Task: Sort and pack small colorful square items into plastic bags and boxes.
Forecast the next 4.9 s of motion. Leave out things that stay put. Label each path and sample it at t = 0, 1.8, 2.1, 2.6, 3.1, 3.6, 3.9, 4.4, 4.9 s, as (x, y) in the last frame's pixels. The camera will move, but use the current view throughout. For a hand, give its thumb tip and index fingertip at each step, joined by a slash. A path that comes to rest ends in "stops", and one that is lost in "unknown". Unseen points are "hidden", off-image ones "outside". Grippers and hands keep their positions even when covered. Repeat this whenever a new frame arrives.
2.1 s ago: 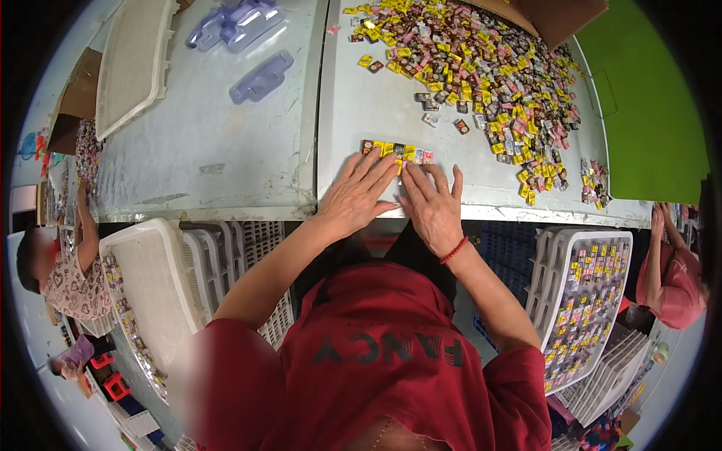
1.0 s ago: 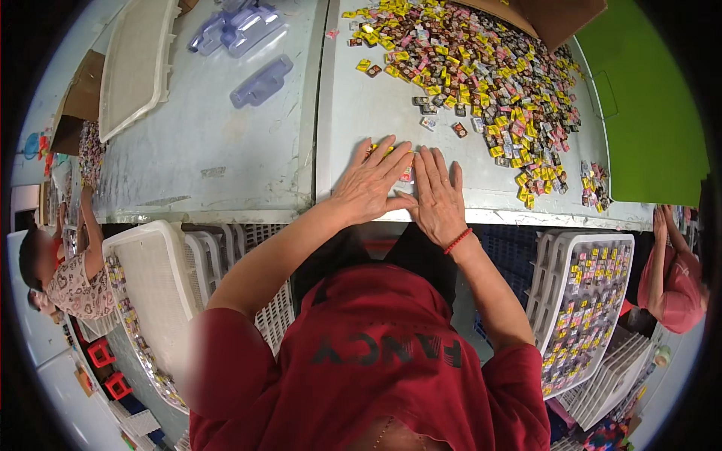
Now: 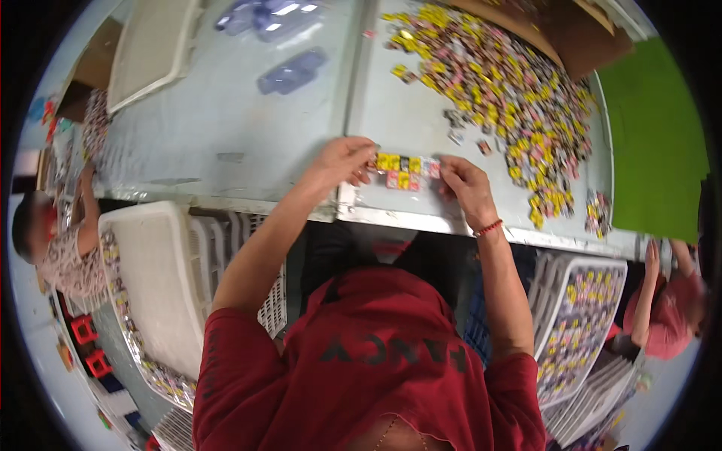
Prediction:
clear blister tray filled with colorful squares: (404, 170) (244, 127) stops
clear plastic blister tray: hidden (297, 65) (294, 63) (342, 107) (405, 174) (410, 185) stops
black square packet: hidden hidden hidden hidden (430, 134) (434, 140) (435, 147) stops
silver square packet: (456, 136) (456, 136) (456, 136) (456, 136) (456, 136) (462, 155) stops
left hand: (376, 149)/(376, 155) (296, 72)/(293, 74) (294, 57)/(288, 68) (370, 128)/(371, 119) (414, 215)/(417, 200) (430, 148)/(438, 134) (431, 156)/(438, 140) (433, 157)/(437, 142) (459, 141)/(463, 132)
right hand: (444, 169)/(440, 162) (362, 187)/(361, 173) (393, 173)/(393, 158) (438, 146)/(456, 122) (479, 139)/(475, 127) (456, 165)/(464, 150) (457, 163)/(463, 150) (459, 168)/(469, 155) (485, 148)/(490, 141)

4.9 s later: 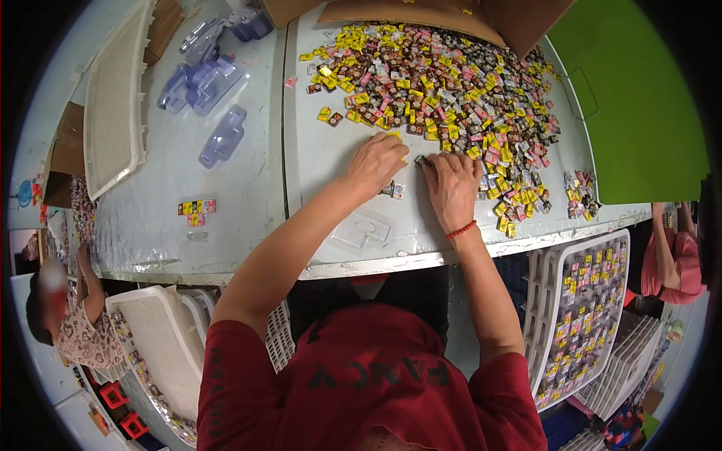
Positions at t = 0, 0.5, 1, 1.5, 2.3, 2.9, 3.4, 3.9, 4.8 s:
yellow square packet: (403, 159) (348, 155) (354, 167) (372, 187) stops
brown square packet: (334, 118) (334, 118) (334, 118) (334, 118) (347, 177) (346, 190) (351, 191) (352, 186) (357, 185)
left hand: (402, 166)/(403, 155) (346, 159)/(347, 150) (357, 177)/(356, 168) (372, 194)/(373, 180) (351, 191)/(355, 172) (355, 201)/(362, 175) (351, 200)/(355, 180) (352, 196)/(352, 173) (325, 83)/(324, 76)
right hand: (430, 165)/(433, 157) (432, 110)/(433, 109) (431, 112)/(435, 110) (416, 187)/(422, 181) (417, 202)/(419, 176) (407, 197)/(407, 174) (408, 199)/(408, 179) stops

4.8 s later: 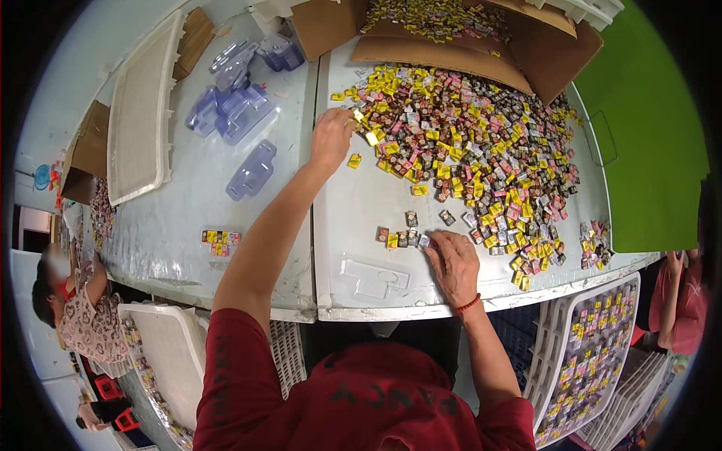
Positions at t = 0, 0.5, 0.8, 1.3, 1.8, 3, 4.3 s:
black square packet: (403, 239) (403, 239) (403, 239) (403, 239) (403, 239) (403, 246) (373, 280)
black square packet: (412, 237) (412, 237) (412, 237) (412, 237) (412, 237) (413, 247) (389, 274)
yellow square packet: (391, 240) (391, 240) (391, 240) (391, 240) (391, 240) (394, 246) (375, 269)
brown square packet: (381, 233) (381, 233) (381, 233) (381, 233) (381, 233) (384, 244) (366, 268)
silver square packet: hidden hidden (357, 112) (367, 204) (374, 230) hidden hidden
left hand: (354, 124)/(354, 117) (371, 110)/(369, 100) (359, 120)/(358, 106) (374, 211)/(381, 187) (373, 244)/(382, 219) (390, 249)/(394, 233) (366, 271)/(371, 256)
right hand: (430, 249)/(432, 234) (433, 249)/(435, 238) (433, 245)/(435, 236) (436, 239)/(437, 232) (430, 252)/(439, 224) (419, 251)/(419, 231) (396, 276)/(400, 259)

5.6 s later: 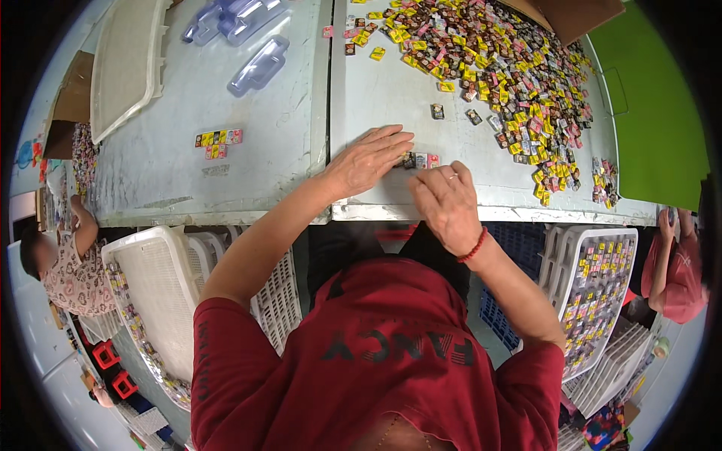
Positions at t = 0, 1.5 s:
right hand: (418, 194)/(412, 180) (402, 174)/(399, 154)

